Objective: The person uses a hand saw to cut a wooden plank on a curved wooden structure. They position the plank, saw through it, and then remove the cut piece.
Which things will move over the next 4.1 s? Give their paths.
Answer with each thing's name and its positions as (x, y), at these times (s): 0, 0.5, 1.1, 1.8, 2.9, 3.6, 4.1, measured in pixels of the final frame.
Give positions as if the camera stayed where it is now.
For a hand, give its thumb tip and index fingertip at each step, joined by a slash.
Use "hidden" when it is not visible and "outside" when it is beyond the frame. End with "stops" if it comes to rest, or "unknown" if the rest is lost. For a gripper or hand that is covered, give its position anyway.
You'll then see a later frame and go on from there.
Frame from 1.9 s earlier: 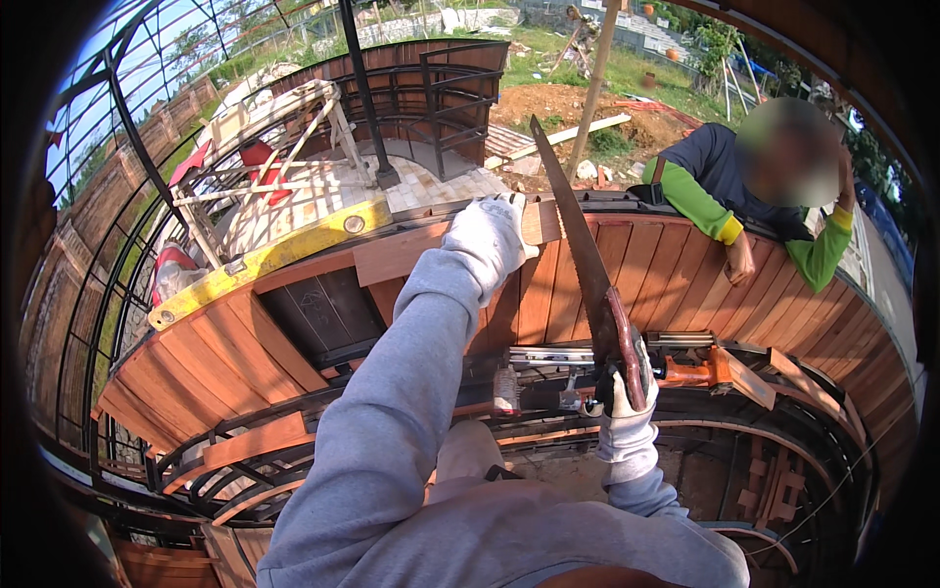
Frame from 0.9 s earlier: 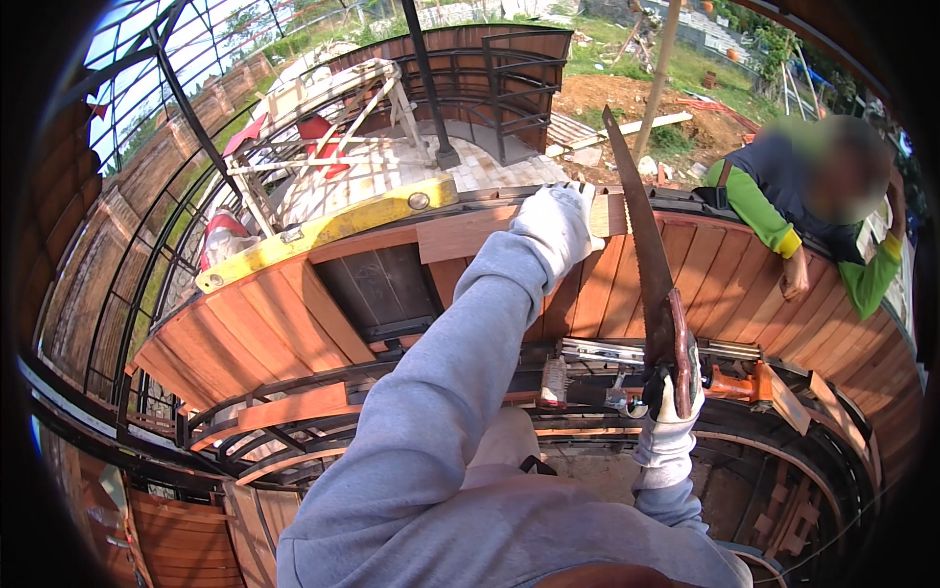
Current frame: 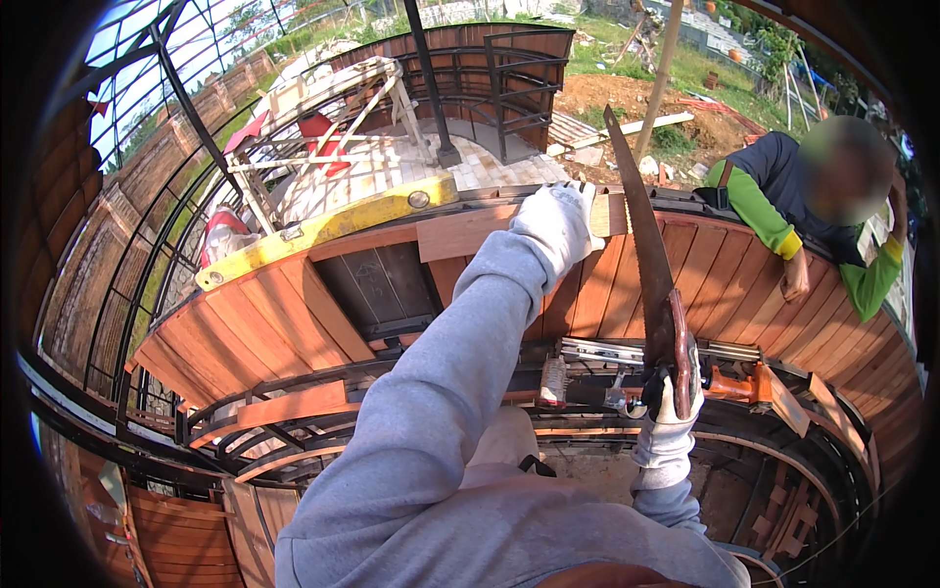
right hand: (663, 378)/(680, 345) (665, 374)/(683, 335) (665, 374)/(680, 340) (666, 375)/(683, 337) (681, 372)/(692, 344) (670, 396)/(688, 362) (672, 375)/(689, 341)

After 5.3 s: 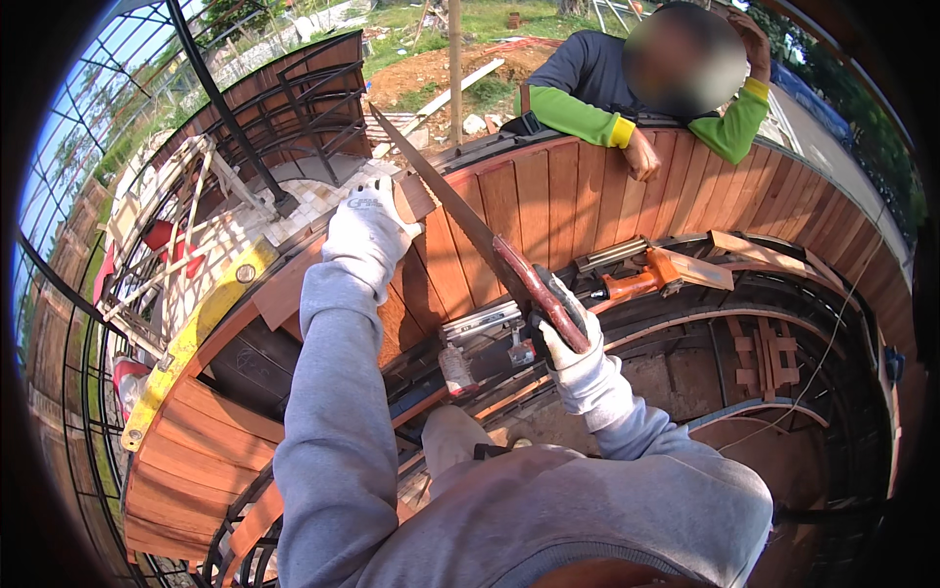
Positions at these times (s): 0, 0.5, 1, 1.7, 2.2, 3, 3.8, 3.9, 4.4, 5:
right hand: (540, 327)/(545, 276) (539, 329)/(544, 277) (538, 329)/(543, 282) (536, 334)/(542, 277) (541, 326)/(548, 275) (566, 301)/(564, 243) (555, 311)/(562, 263) (555, 315)/(562, 268) (549, 329)/(554, 278) (550, 341)/(554, 285)

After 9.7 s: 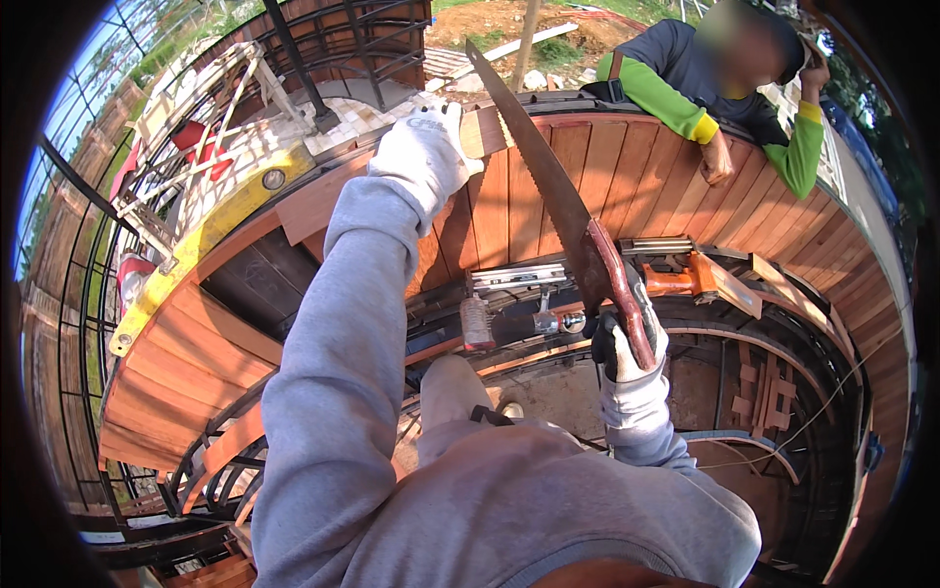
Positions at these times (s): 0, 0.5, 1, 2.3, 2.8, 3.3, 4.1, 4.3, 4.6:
right hand: (610, 315)/(615, 278) (612, 303)/(613, 273) (604, 292)/(606, 265) (609, 287)/(607, 268) (605, 301)/(610, 265) (604, 325)/(617, 283) (593, 292)/(609, 243) (593, 294)/(603, 255) (610, 338)/(619, 299)

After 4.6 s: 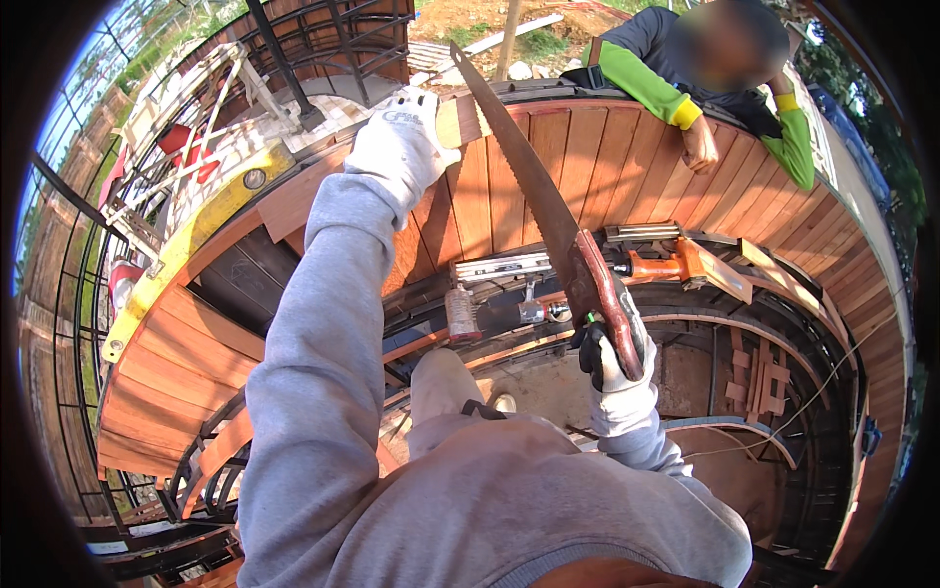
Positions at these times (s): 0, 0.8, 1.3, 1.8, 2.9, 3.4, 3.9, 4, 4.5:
right hand: (594, 324)/(603, 284) (572, 295)/(587, 251) (560, 297)/(577, 249) (590, 340)/(601, 301) (581, 299)/(597, 255) (579, 300)/(596, 257) (584, 308)/(596, 266) (589, 336)/(599, 297) (594, 330)/(600, 296)

